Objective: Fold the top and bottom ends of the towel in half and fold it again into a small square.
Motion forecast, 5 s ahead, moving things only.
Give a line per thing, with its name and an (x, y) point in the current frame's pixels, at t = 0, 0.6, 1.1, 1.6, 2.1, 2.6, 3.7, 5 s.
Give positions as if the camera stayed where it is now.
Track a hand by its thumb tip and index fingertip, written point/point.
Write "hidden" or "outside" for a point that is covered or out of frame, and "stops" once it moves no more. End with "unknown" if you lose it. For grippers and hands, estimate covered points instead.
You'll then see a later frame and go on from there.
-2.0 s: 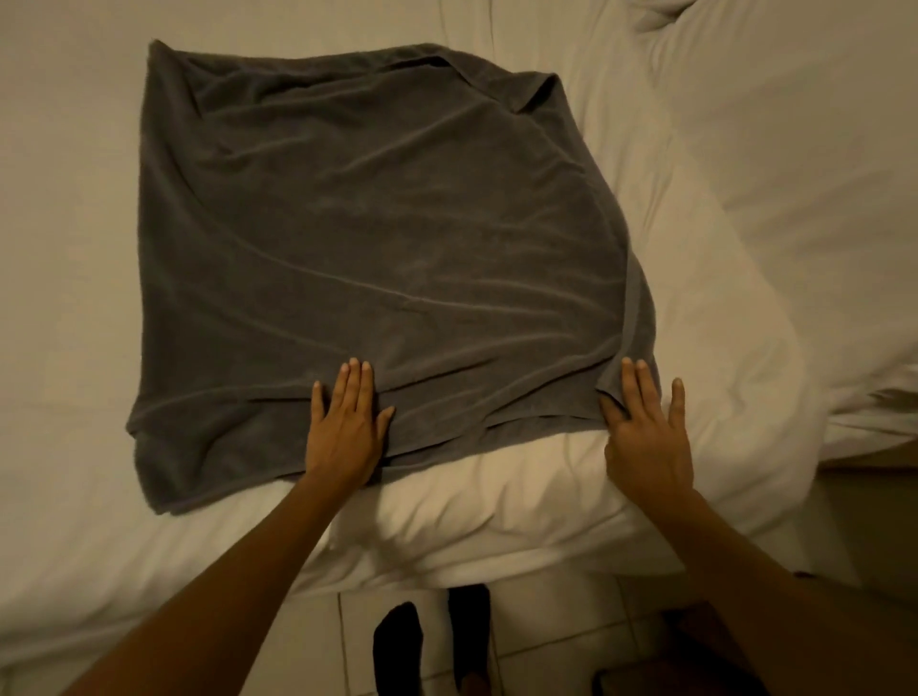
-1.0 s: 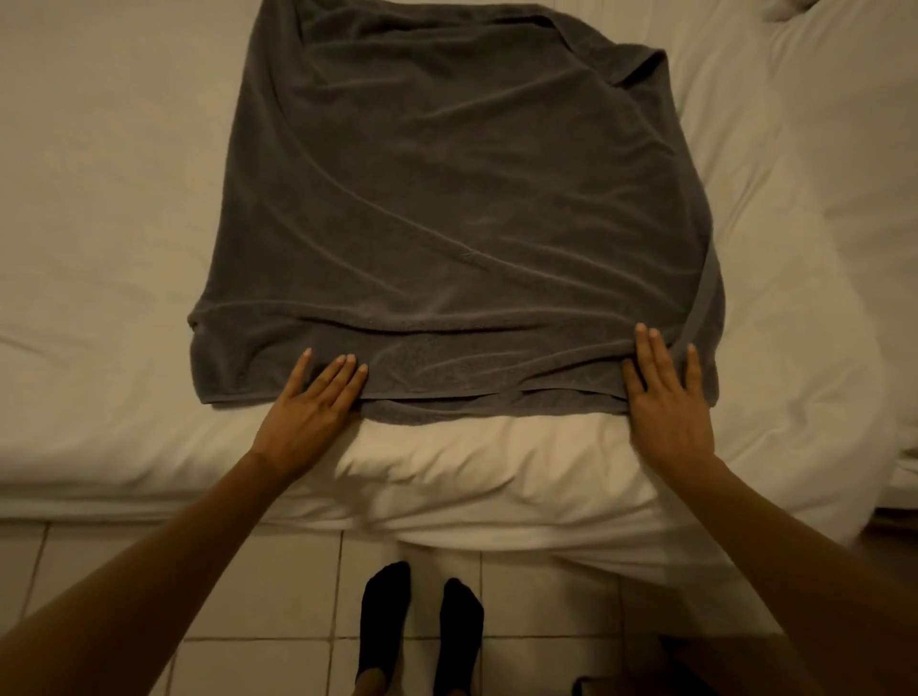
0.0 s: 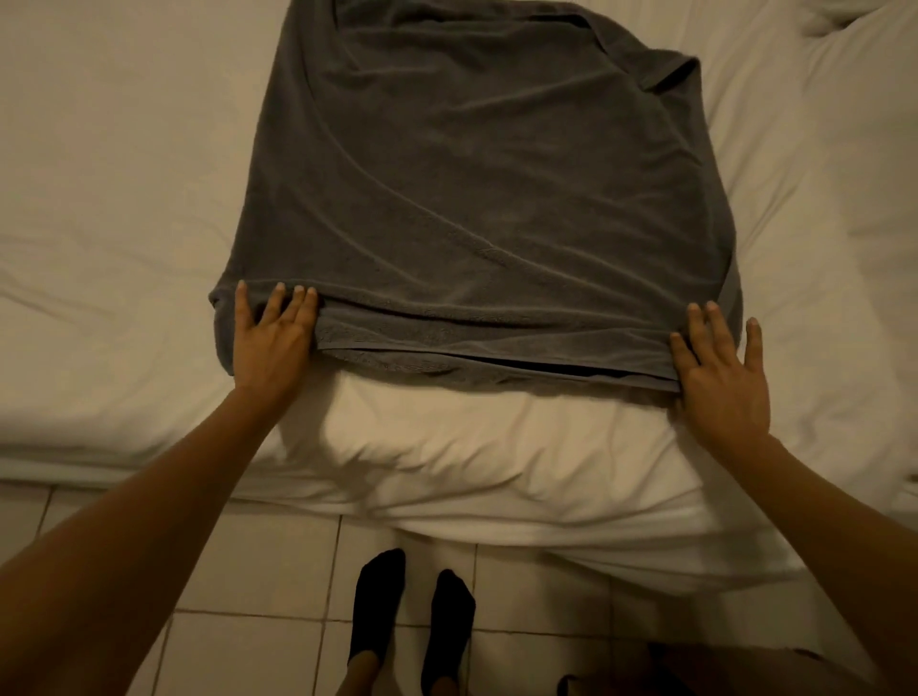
gray towel: (485, 208) (485, 159) (464, 212) (407, 292) (369, 288) (421, 222) (445, 205) (438, 202)
left hand: (309, 326)/(301, 282) (194, 330)/(209, 277) (197, 353)/(226, 324) (80, 499)/(123, 435) (7, 469)/(37, 415) (142, 164)/(167, 151) (349, 112)/(343, 73) (259, 281)/(265, 220)
right hand: (692, 387)/(687, 335) (772, 394)/(778, 326) (714, 459)/(685, 373) (744, 624)/(701, 512) (727, 609)/(698, 497) (706, 314)/(705, 273) (555, 158)/(577, 108) (543, 342)/(540, 277)

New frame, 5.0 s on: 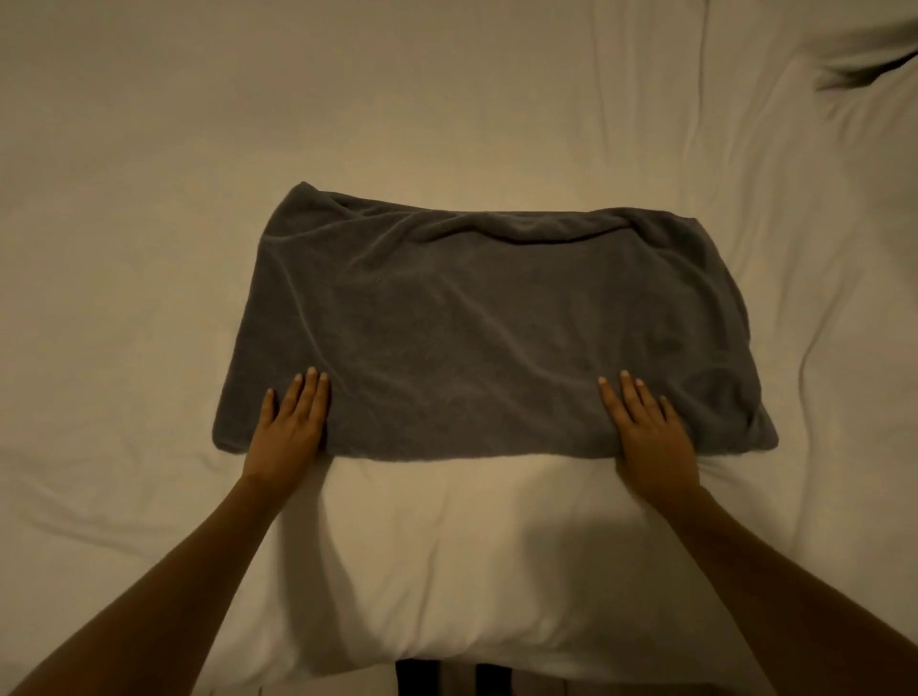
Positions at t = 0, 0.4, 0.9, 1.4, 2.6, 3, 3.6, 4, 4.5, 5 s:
gray towel: (495, 337) (483, 347) (448, 469) (456, 483) (401, 475) (405, 461) (424, 454) (480, 459) (562, 452) (622, 460)
left hand: (320, 448)/(316, 382) (292, 449)/(290, 396) (232, 595)/(222, 530) (261, 621)/(252, 530) (199, 407)/(220, 367) (243, 409)/(274, 351) (244, 391)/(283, 346) (361, 356)/(395, 318) (560, 359)/(586, 328) (697, 332)/(728, 309)
right hand: (626, 462)/(609, 393) (623, 458)/(621, 392) (619, 574)/(614, 502) (600, 609)/(609, 527) (135, 562)/(223, 515) unknown

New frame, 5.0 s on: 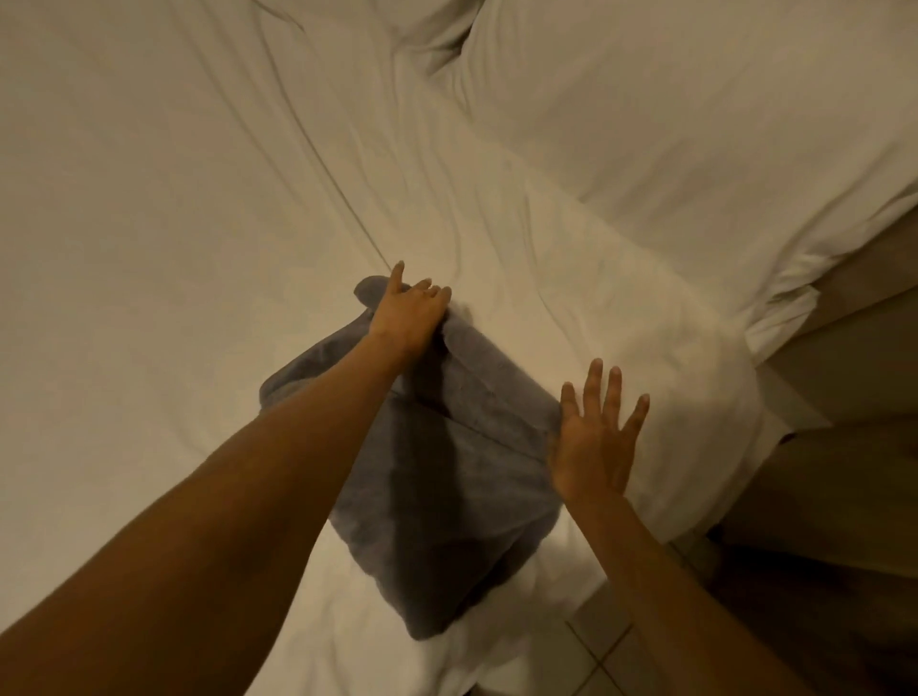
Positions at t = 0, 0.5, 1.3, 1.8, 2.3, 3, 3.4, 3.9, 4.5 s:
gray towel: (438, 459) (448, 449) (449, 449) (450, 439) (460, 434) (444, 432) stops
left hand: (432, 321)/(445, 289) (454, 362)/(441, 319) (429, 306)/(419, 305) (435, 276)/(407, 266) (452, 392)/(413, 363) (491, 598)/(444, 548) (483, 565)/(426, 521) (463, 558)/(422, 524) (448, 540)/(398, 503)
right hand: (558, 428)/(574, 385) (506, 439)/(519, 396) (487, 338)/(491, 337) (500, 302)/(505, 297) (502, 402)/(498, 373) (588, 500)/(557, 435) (569, 492)/(537, 420) (555, 487)/(535, 418) (562, 455)/(534, 399)

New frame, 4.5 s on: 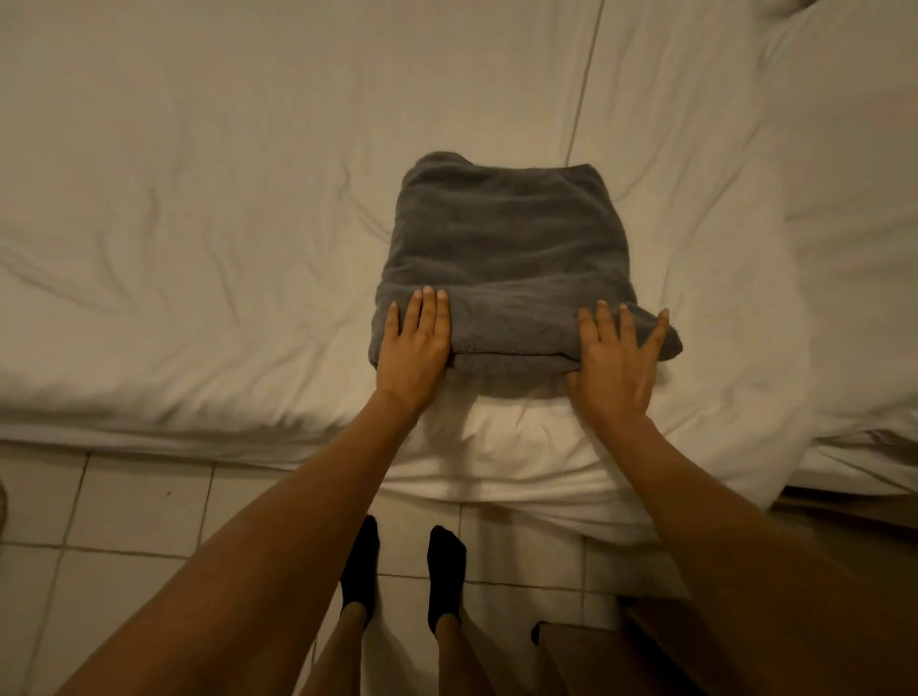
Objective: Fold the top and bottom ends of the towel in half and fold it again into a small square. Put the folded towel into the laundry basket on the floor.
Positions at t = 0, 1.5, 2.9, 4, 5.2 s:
gray towel: (511, 270) outside outside outside outside
right hand: (571, 373)/(589, 315) outside outside outside outside

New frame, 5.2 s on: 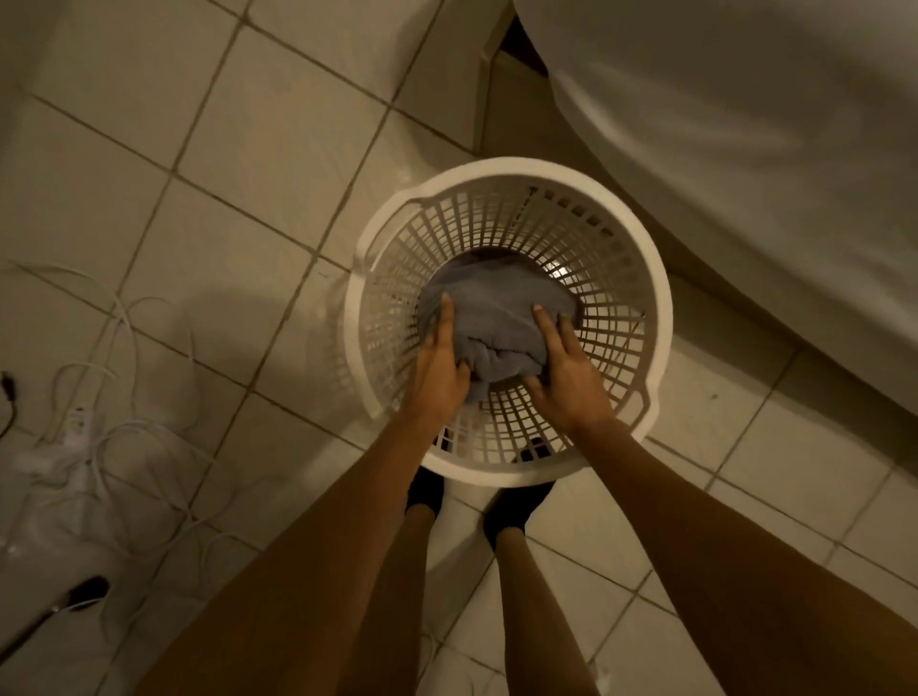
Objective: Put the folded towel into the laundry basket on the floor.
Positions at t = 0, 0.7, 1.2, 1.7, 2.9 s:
gray towel: (496, 319) (502, 323) (494, 329) (492, 337) (505, 358)
left hand: (474, 354)/(442, 293) (488, 335)/(474, 321) (471, 330)/(456, 315) (444, 359)/(451, 372) (454, 396)/(438, 348)
right hand: (516, 366)/(540, 305) (538, 353)/(542, 335) (524, 335)/(519, 334) (499, 355)/(498, 330) (536, 402)/(555, 362)

